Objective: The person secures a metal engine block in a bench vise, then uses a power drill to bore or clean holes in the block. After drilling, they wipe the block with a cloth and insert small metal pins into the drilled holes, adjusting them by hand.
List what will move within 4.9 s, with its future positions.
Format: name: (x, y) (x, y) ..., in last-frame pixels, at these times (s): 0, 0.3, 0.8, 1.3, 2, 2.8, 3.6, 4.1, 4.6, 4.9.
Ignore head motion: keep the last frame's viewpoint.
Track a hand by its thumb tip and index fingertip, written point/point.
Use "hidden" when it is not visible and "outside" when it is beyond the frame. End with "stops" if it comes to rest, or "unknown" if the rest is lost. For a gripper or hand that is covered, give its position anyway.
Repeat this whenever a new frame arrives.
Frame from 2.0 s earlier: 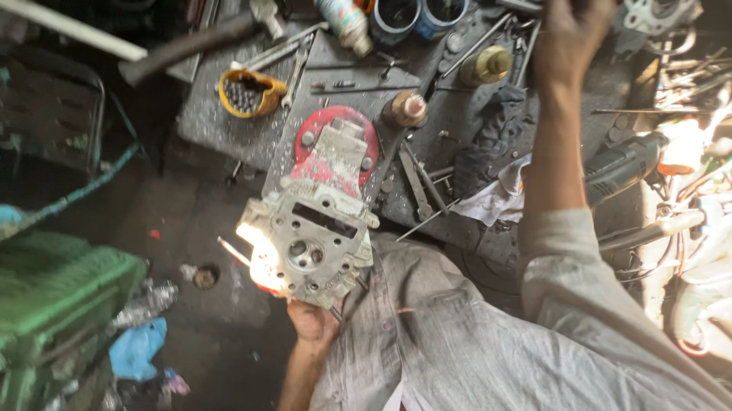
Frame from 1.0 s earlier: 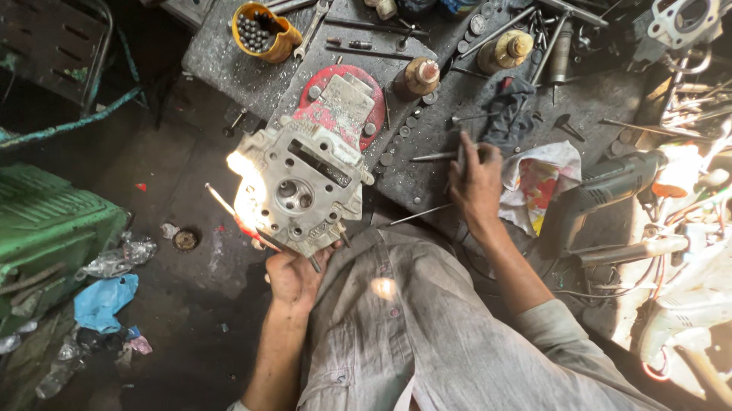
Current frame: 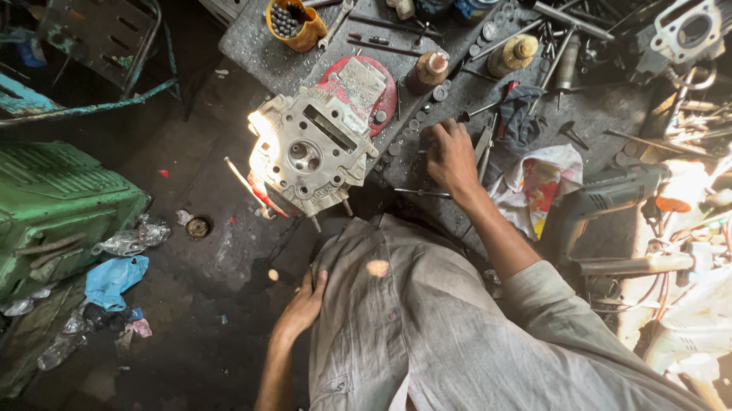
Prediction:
small metal engine valve: hidden hidden hidden hidden hidden (440, 190) (482, 223) (486, 230) (470, 224) (458, 215)
left hand: (325, 271)/(308, 265) (324, 266)/(319, 253) (335, 248)/(334, 232) (340, 235)/(339, 220) (337, 233)/(337, 217) (422, 223)/(419, 187) (484, 222)/(487, 217) (484, 234)/(478, 218) (470, 225)/(463, 213) (457, 219)/(448, 207)
right hand: (432, 148)/(424, 133) (421, 142)/(424, 124) (421, 148)/(411, 131) (414, 137)/(417, 129) (408, 132)/(414, 125) (446, 199)/(454, 187) (490, 232)/(495, 220) (506, 246)/(499, 229) (482, 238)/(481, 222) (497, 157)/(510, 141)

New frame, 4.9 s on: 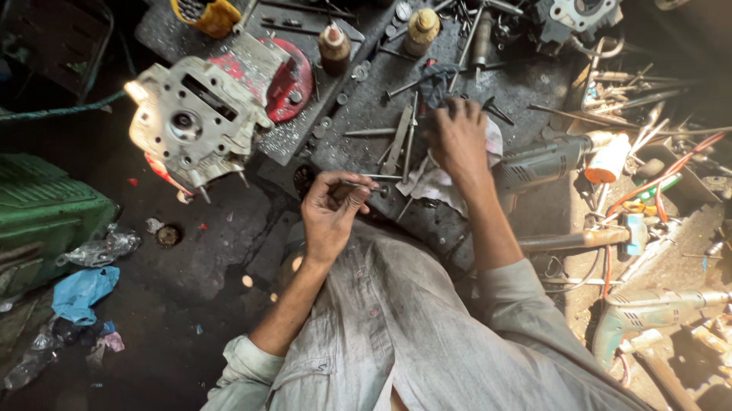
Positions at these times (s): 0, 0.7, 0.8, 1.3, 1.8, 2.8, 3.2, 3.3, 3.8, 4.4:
small metal engine valve: (366, 187) (347, 184) (337, 179) hidden hidden (355, 171) (360, 167) (358, 175) (332, 177) (294, 180)
dark grey striped rag: (437, 89) (532, 143) (467, 159) (368, 153) (350, 155) (361, 148) (357, 148) (345, 161) (339, 194) (332, 197)
left hand: (365, 191)/(356, 180) (343, 187)/(339, 175) (341, 184)/(337, 174) (354, 180)/(342, 179) (355, 198)/(354, 200) (356, 192)/(343, 191) (348, 205)/(350, 211) (346, 197)/(348, 203) (341, 206)/(349, 186) (269, 188)/(269, 167)
right hand: (425, 137)/(436, 119) (615, 95)/(601, 92) (518, 117)/(499, 118) (384, 162)/(364, 154) (364, 191)/(357, 189) (376, 194)/(381, 173) (379, 184)/(369, 168) (380, 191)/(363, 169) (374, 178)/(364, 175) (371, 185)/(381, 184)

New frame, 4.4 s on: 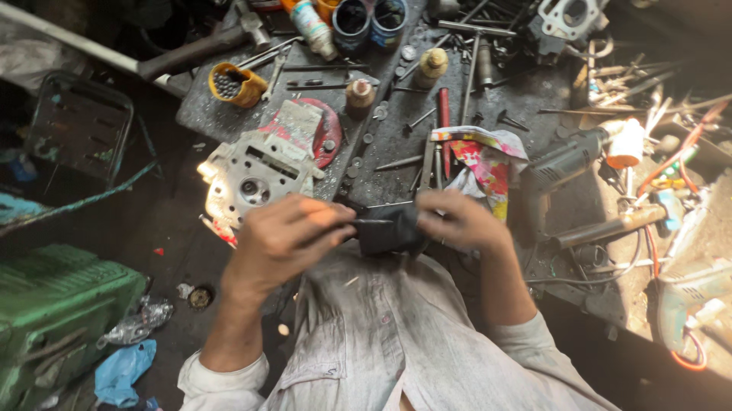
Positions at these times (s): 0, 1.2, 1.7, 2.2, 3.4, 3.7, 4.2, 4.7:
small metal engine valve: (368, 221) (276, 288) (262, 269) (285, 170) (273, 177) (274, 177) (262, 184) (259, 185)
dark grey striped rag: (391, 229) (280, 197) stops
left hand: (345, 232)/(345, 215) (277, 293)/(260, 291) (274, 286)/(246, 267) (220, 229)/(199, 227) (299, 262)/(291, 252) (330, 264)/(324, 243) (308, 243)/(311, 221) (284, 235)/(293, 218)
right hand: (418, 212)/(426, 209) (292, 280)/(275, 271) (282, 261)/(288, 254) (300, 172)/(285, 156) (273, 168)/(271, 154) (273, 166)/(274, 152) (265, 175)/(256, 169) (298, 196)/(265, 188)

